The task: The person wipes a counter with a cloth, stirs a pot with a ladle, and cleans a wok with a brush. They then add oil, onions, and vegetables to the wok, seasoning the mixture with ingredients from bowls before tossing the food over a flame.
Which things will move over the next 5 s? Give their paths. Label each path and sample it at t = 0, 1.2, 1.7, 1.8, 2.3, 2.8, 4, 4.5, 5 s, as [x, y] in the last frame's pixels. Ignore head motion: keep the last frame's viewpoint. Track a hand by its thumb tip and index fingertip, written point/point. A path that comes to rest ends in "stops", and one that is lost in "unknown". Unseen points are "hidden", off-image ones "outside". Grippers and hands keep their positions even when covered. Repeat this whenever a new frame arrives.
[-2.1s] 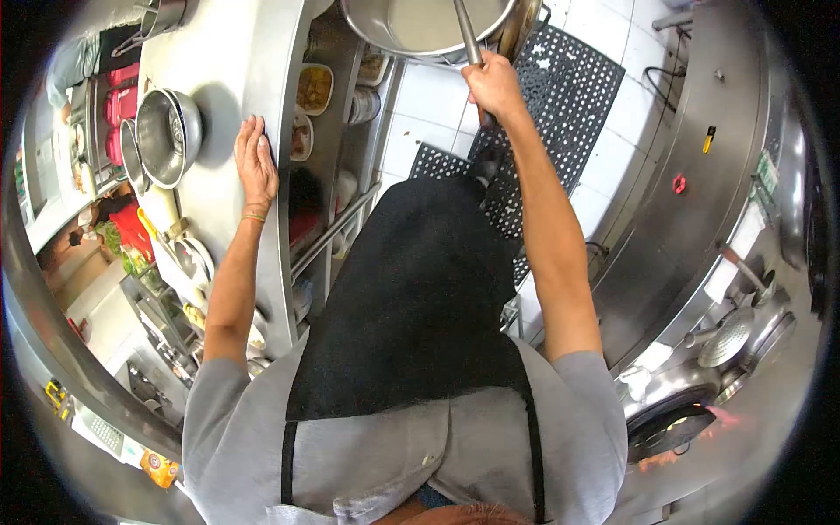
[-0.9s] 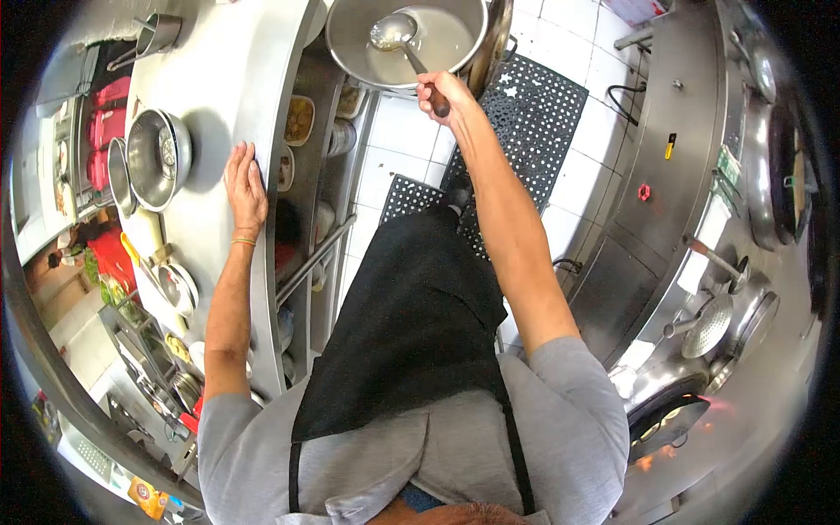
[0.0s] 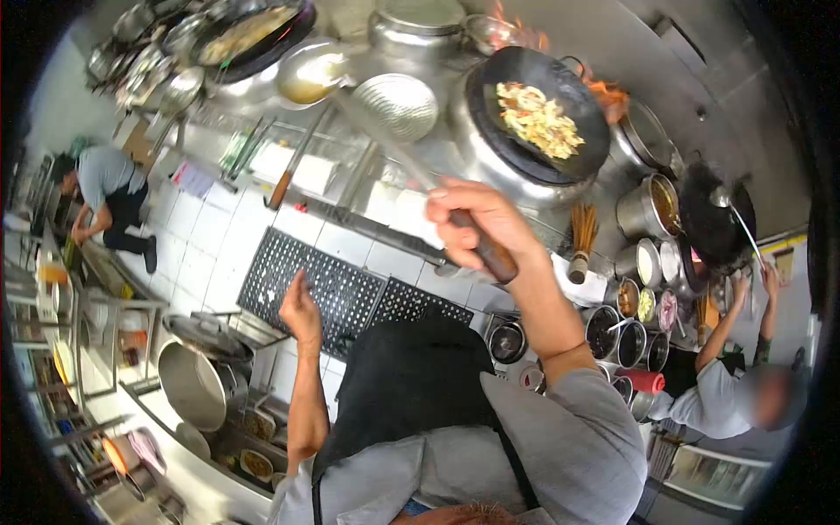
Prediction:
steel ladle with wooden handle: [387, 142] [441, 19] [502, 28] [535, 45] [581, 159] [567, 150] [592, 278] [570, 385] [569, 386]
left hand: [301, 289]/[300, 273] [273, 167]/[275, 158] [290, 152]/[293, 148] [310, 141]/[315, 135] [530, 173]/[539, 158] [541, 154]/[530, 153] [547, 157]/[533, 156] [543, 151]/[528, 143] [546, 153]/[529, 146]
right hand: [440, 193]/[436, 204] [443, 41]/[444, 43] [530, 48]/[518, 50] [562, 67]/[552, 68] [594, 220]/[598, 203] [601, 214]/[594, 183] [556, 306]/[565, 296] [534, 405]/[544, 404] [542, 405]/[542, 397]

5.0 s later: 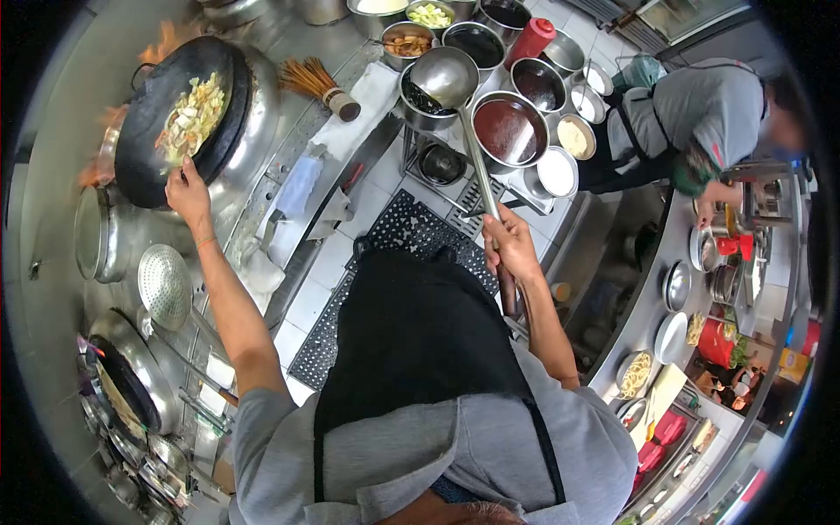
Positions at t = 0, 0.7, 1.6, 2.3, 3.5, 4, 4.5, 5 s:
steel ladle with wooden handle: [478, 168] [443, 97] [220, 124] [212, 123] [359, 156] [432, 153] [515, 129] [531, 149]
small metal seasoning spoon: hidden hidden hidden hidden [576, 106] [614, 132] [591, 148] [614, 111]
left hand: [187, 156]/[184, 169] [189, 160]/[192, 171] [191, 163]/[193, 176] [238, 140]/[236, 124] [371, 218]/[362, 198] [425, 201]/[423, 186] [504, 168]/[500, 154] [527, 168]/[528, 163]
right hand: [486, 217]/[478, 208] [469, 175]/[463, 158] [264, 167]/[253, 138] [257, 201]/[246, 174] [580, 82]/[582, 83] [627, 146]/[624, 142] [598, 151]/[595, 149] [622, 118]/[619, 114]

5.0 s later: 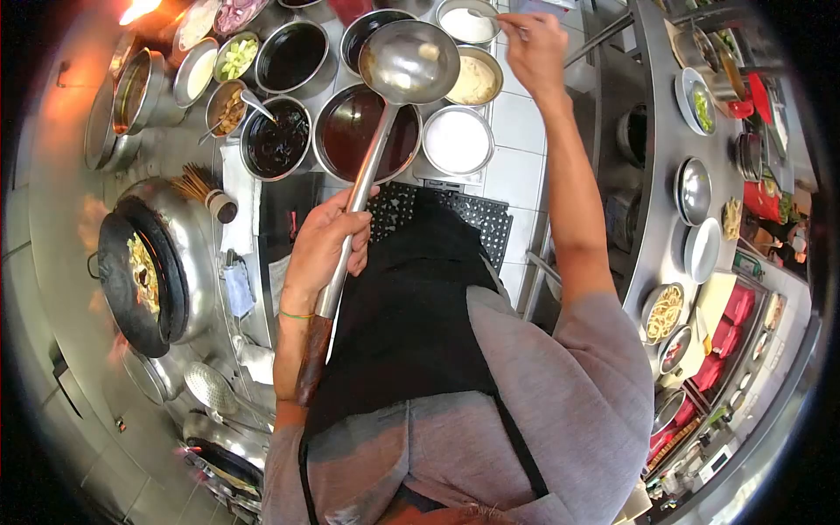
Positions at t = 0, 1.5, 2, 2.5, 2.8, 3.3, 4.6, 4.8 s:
steel ladle with wooden handle: [367, 177] [348, 148] [382, 132] [189, 284] [156, 307] [144, 303] stops
black wok with vegetables: [133, 281] [133, 281] [133, 281] [133, 281] [133, 281] [147, 290] [168, 299] [145, 305]
small metal seasoning spoon: [492, 17] outside outside hidden hidden hidden hidden hidden
left hand: [365, 215]/[379, 189] [356, 177]/[366, 154] [392, 144]/[404, 126] [203, 300]/[202, 272] [161, 303]/[164, 291] [153, 324]/[160, 324] [187, 337]/[202, 343] [141, 350]/[154, 350]
right hand: [510, 21]/[504, 17] outside outside [361, 110]/[363, 96] [182, 320]/[189, 323] [169, 298]/[155, 291] [157, 278]/[140, 277] [145, 289]/[131, 288]

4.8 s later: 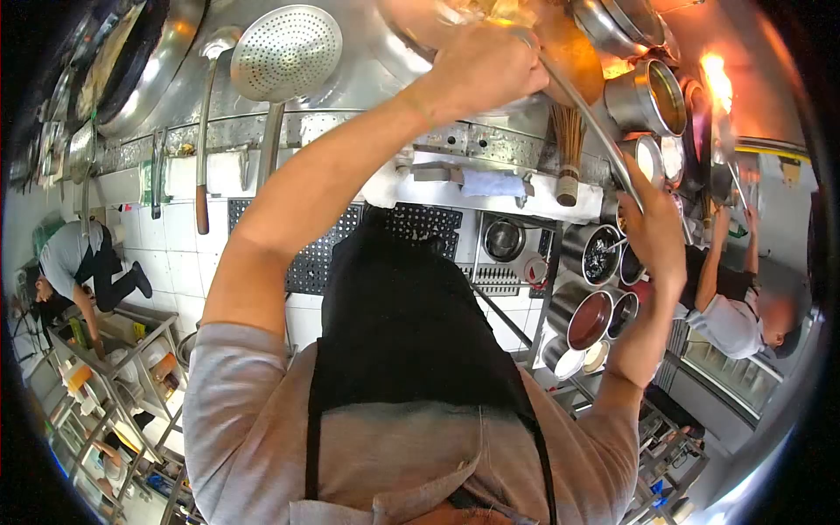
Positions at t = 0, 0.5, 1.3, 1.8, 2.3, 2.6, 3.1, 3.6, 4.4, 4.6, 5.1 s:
steel ladle with wooden handle: [591, 121] [608, 93] [566, 89] [561, 69] [553, 63] [576, 75] [577, 87] [566, 48] [572, 66] [513, 46] [518, 16]
black wok with vegetables: [492, 20] [489, 24] [487, 12] outside stops
left hand: [541, 70]/[511, 76] [514, 83]/[496, 92] [516, 93]/[495, 94] [473, 131]/[469, 102] [255, 242]/[254, 241] [206, 188]/[212, 182] [210, 182]/[216, 177] [296, 268]/[295, 263] [307, 250]/[309, 252] [324, 242]/[319, 247] [498, 81]/[493, 64]
right hand: [626, 197]/[628, 157] [608, 153]/[614, 133] [593, 114]/[556, 106] [559, 142]/[576, 111] [555, 151]/[567, 113] [554, 155]/[568, 120] [546, 144]/[565, 117] [576, 103]/[578, 70] [551, 112]/[563, 96] [519, 69]/[510, 68] [529, 67]/[540, 38]

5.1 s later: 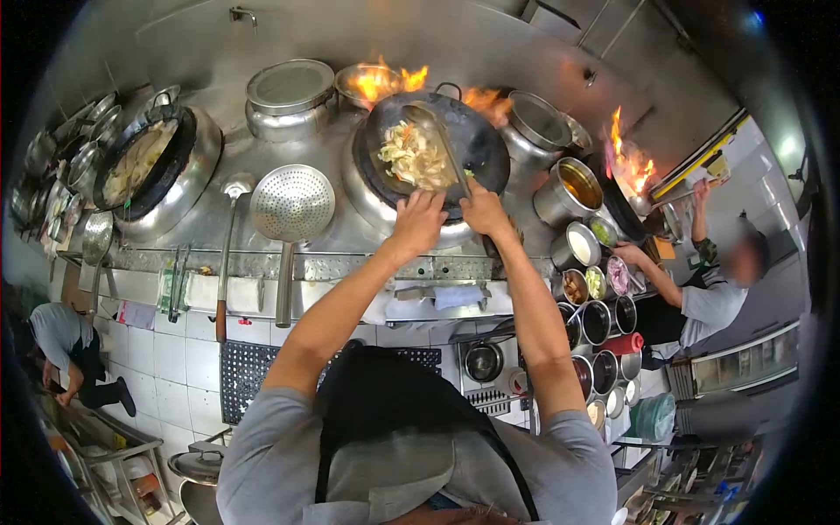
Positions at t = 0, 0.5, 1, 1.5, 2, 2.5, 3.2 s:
steel ladle with wooden handle: [454, 164] [491, 189] [491, 229] [468, 228] [534, 265] [519, 307] [512, 286]
left hand: [444, 213]/[440, 202] [452, 205]/[436, 213] [451, 222]/[436, 228] [445, 207]/[430, 211] [442, 206]/[429, 209] [441, 201]/[425, 205] [427, 179]/[418, 171]
right hand: [464, 199]/[468, 176] [520, 242]/[522, 216] [530, 288]/[530, 262] [465, 277]/[463, 265] [502, 309]/[518, 296] [502, 336]/[519, 328] outside

